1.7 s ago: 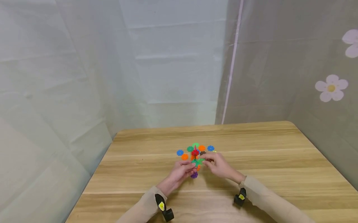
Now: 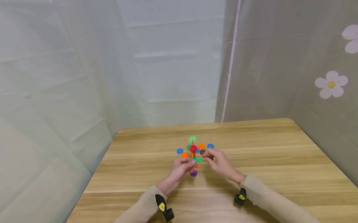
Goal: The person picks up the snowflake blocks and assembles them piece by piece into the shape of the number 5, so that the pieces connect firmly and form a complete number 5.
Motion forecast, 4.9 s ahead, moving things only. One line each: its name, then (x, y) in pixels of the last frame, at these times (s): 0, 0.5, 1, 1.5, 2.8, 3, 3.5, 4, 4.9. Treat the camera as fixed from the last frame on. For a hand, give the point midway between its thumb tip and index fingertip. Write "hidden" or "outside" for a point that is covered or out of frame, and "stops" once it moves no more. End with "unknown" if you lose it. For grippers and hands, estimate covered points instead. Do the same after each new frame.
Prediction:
pink snowflake block: hidden hidden hidden (202, 160) (205, 170) (205, 171) (205, 166) stops
right hand: (196, 160) (197, 162) (195, 161) (198, 163) (199, 171) (199, 170) (199, 165) (199, 162) (199, 162)

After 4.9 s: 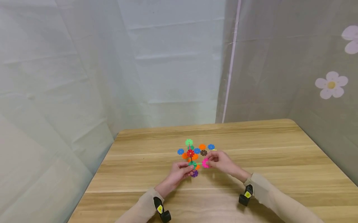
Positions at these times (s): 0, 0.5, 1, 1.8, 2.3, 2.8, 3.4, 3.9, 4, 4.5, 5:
light green snowflake block: (199, 164) (199, 163) (199, 166) (196, 160) (191, 159) stops
pink snowflake block: (206, 164) (205, 163) (205, 166) (201, 164) (196, 163) stops
purple snowflake block: (195, 173) (195, 173) (195, 173) (195, 173) (195, 173) (195, 173) (199, 177) (204, 179) (204, 179) (203, 172) (201, 167)
right hand: (200, 163) (199, 163) (198, 166) (195, 163) (193, 163) (194, 171) (195, 179) (197, 181) (198, 181) (198, 175) (196, 170)

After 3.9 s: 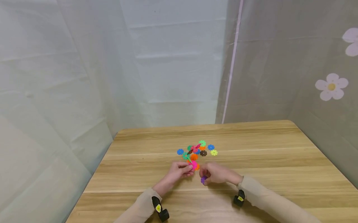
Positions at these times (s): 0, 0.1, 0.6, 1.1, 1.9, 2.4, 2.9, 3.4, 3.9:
multicolored snowflake block assembly: (192, 152) (192, 152) (192, 153) (192, 152) (189, 149) (189, 146) stops
light green snowflake block: (190, 160) (190, 160) (190, 160) (191, 159) (189, 155) (189, 152) (189, 153) (188, 151) (185, 151)
pink snowflake block: (194, 165) (194, 165) (194, 165) (195, 164) (194, 159) (195, 155) (195, 157) (193, 155) (190, 155)
purple snowflake block: (204, 180) (204, 180) (203, 173) (201, 168) (200, 163) (200, 159) (200, 160) (198, 160) (195, 160)
left hand: (188, 168) (188, 168) (189, 168) (190, 166) (189, 161) (190, 158) (190, 159) (188, 158) (185, 160)
right hand: (196, 182) (197, 181) (198, 175) (196, 170) (194, 165) (195, 164) (195, 165) (193, 164) (189, 165)

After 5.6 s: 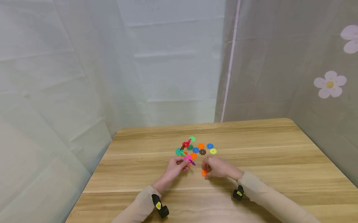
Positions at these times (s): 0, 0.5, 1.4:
orange snowflake block: (205, 173) (203, 169) (200, 167)
right hand: (198, 176) (196, 171) (195, 167)

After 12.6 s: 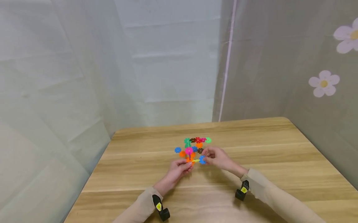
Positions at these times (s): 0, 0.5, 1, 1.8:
multicolored snowflake block assembly: (191, 147) (189, 147) (187, 147) (180, 149)
light green snowflake block: (189, 146) (186, 147) (184, 147) (177, 151)
pink snowflake block: (189, 151) (187, 153) (186, 152) (182, 154)
blue snowflake block: (203, 160) (201, 163) (200, 161) (199, 150)

